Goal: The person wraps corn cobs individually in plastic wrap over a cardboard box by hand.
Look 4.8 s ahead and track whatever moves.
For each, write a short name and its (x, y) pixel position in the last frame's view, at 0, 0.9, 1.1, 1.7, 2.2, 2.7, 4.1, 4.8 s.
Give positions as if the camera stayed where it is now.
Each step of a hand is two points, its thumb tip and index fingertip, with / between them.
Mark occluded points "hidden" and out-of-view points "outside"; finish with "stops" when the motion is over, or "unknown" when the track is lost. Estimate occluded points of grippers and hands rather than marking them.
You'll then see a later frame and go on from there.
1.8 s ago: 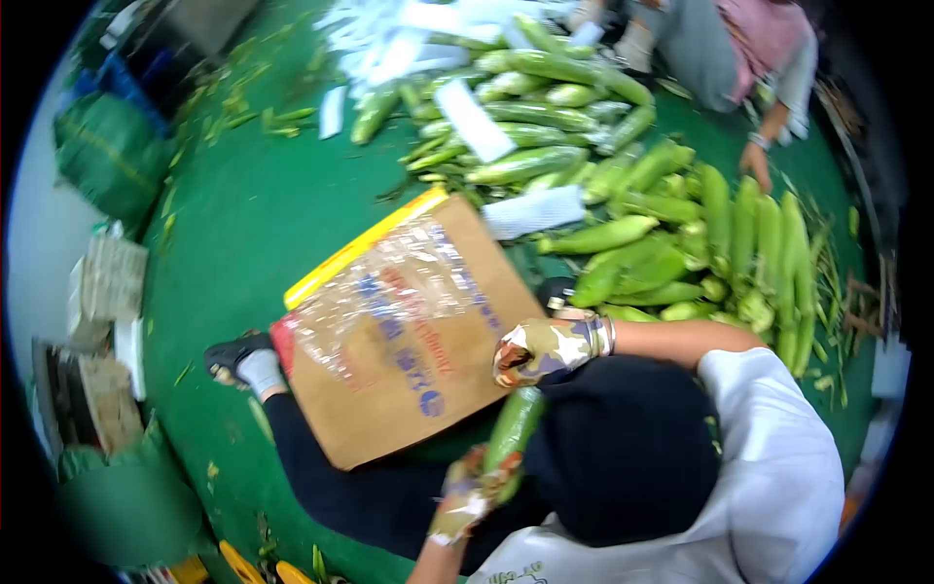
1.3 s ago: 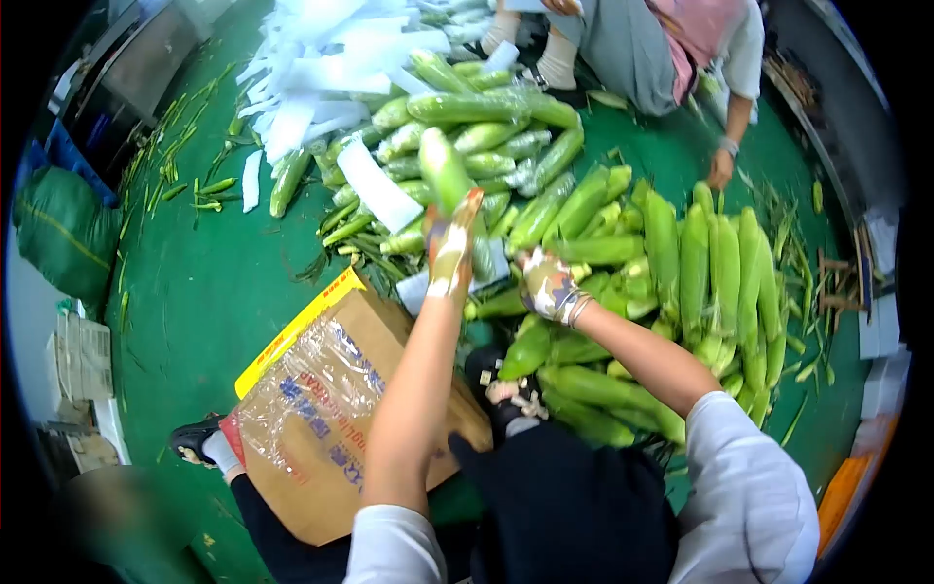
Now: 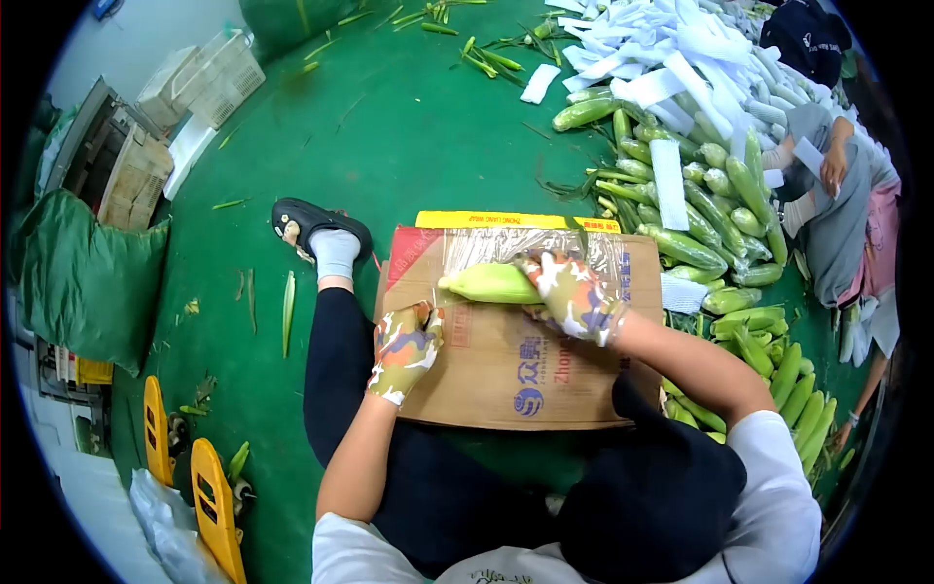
green corn cob with loose leaf: (508, 285) (544, 288) (551, 365) (564, 325) (611, 462) (759, 249) hidden hidden
green corn cob: hidden hidden hidden hidden hidden hidden (530, 274) (555, 373)
left hand: (439, 326)/(431, 324) (509, 314)/(496, 277) (519, 391)/(499, 359) (533, 345)/(523, 322) (618, 385)/(617, 384) (751, 256)/(751, 260) (513, 288)/(497, 253) (533, 404)/(506, 373)
right hand: (539, 303)/(524, 259) (639, 282)/(641, 265) (589, 359)/(588, 325) (524, 313)/(504, 294) (614, 412)/(605, 402) (742, 347)/(733, 340) (558, 300)/(558, 268) (636, 379)/(631, 354)

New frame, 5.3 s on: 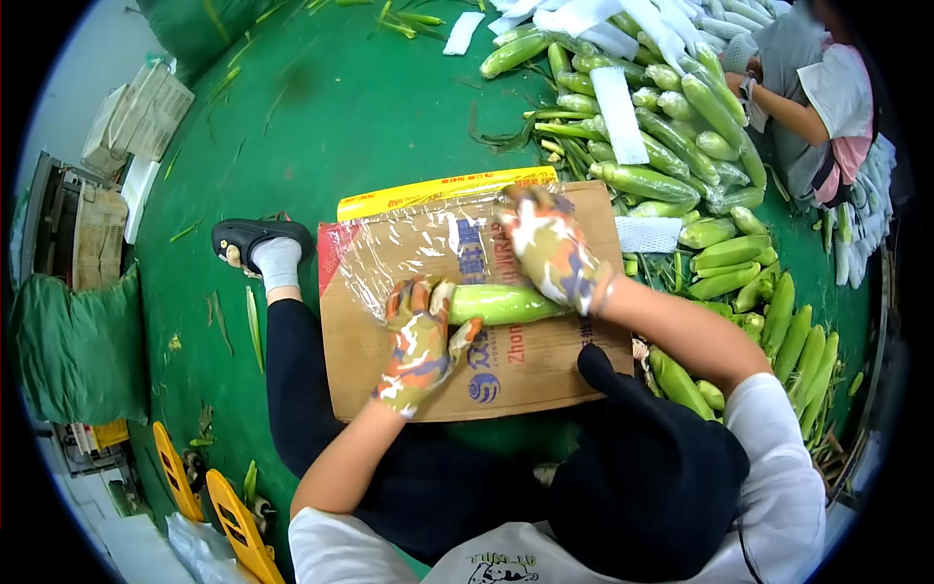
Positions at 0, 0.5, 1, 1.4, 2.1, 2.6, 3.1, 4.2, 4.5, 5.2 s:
green corn cob: (499, 304) (502, 381) (531, 516) (635, 328) (698, 126) stops
green corn cob: hidden hidden (684, 326) (684, 326) (650, 329) (587, 249) (461, 281) (489, 350) (519, 507) (657, 181)
left hand: (467, 317)/(442, 286) (486, 351)/(494, 369) (516, 479)/(531, 485) (691, 363)/(698, 316) (728, 188)/(711, 159) (388, 357)/(360, 357) (422, 298)/(404, 269) (486, 369)/(471, 343) (546, 475)/(552, 486) (708, 198)/(698, 188)
right hand: (514, 258)/(502, 220) (496, 340)/(472, 316) (551, 395)/(532, 369) (711, 297)/(700, 298) (689, 335)/(690, 305) (601, 317)/(603, 231) (459, 312)/(456, 260) (460, 317)/(448, 295) (492, 358)/(470, 321) (733, 276)/(739, 254)

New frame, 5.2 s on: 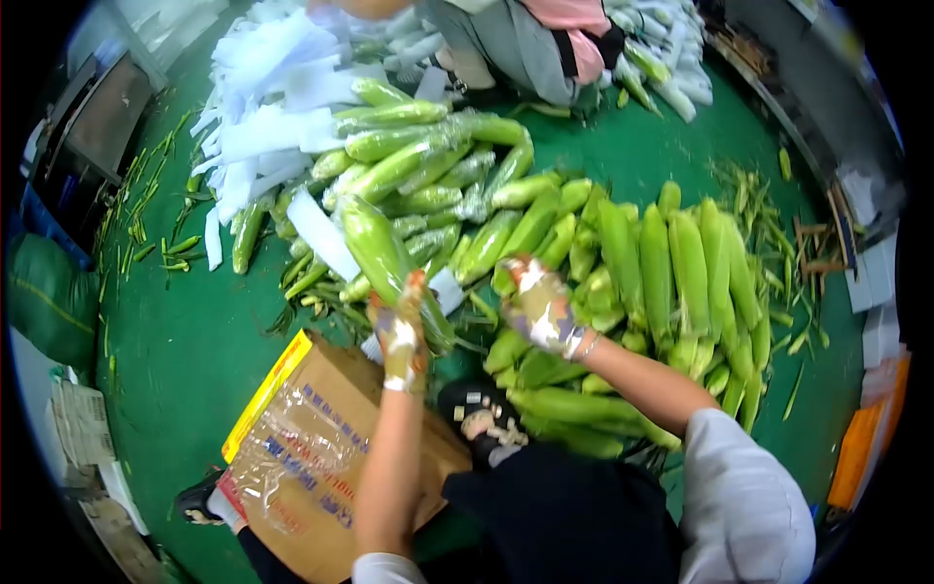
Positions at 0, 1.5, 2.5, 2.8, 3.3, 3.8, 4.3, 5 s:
green corn cob: (388, 266) (394, 114) stops
green corn cob: hidden (298, 440) (335, 439) (393, 506) (402, 514) (394, 211) (393, 171) (393, 171)
green corn cob: hidden hidden hidden hidden hidden (559, 246) (471, 291) (306, 507)
left hand: (394, 279)/(393, 266) (258, 489)/(248, 475) (303, 491)/(262, 469) (332, 530)/(358, 524) (366, 568)/(359, 548) (374, 181)/(369, 169) (372, 415)/(336, 375) (325, 526)/(291, 501)
right hand: (499, 304)/(493, 274) (272, 491)/(254, 471) (272, 473)/(266, 462) (304, 501)/(286, 479) (395, 467)/(398, 463) (531, 269)/(523, 255) (466, 325)/(468, 277) (351, 523)/(275, 485)

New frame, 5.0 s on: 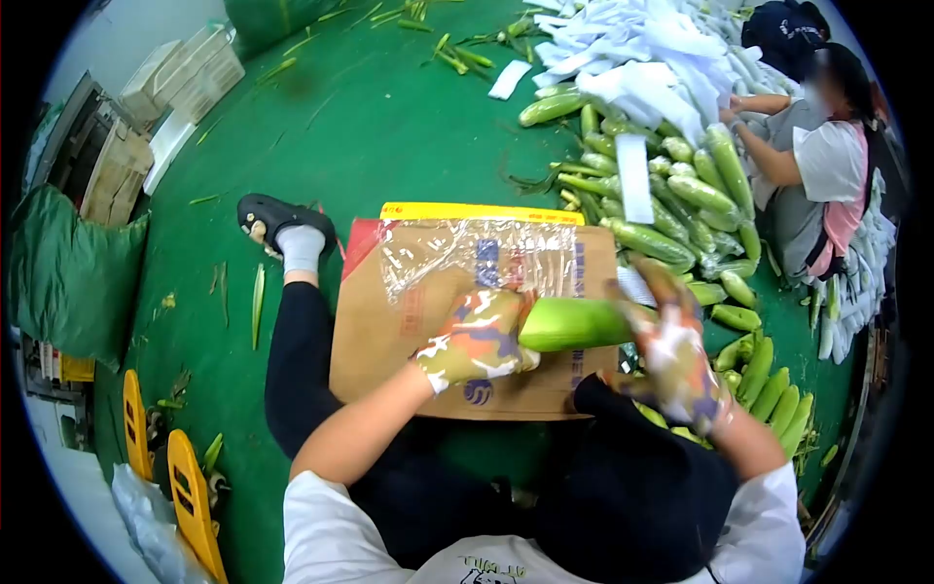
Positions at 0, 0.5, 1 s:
green corn cob: (572, 323) (460, 243) (503, 254)
left hand: (535, 352)/(521, 306) (383, 298)/(371, 301) (463, 277)/(458, 230)
right hand: (613, 365)/(623, 283) (490, 269)/(490, 227) (546, 293)/(553, 264)

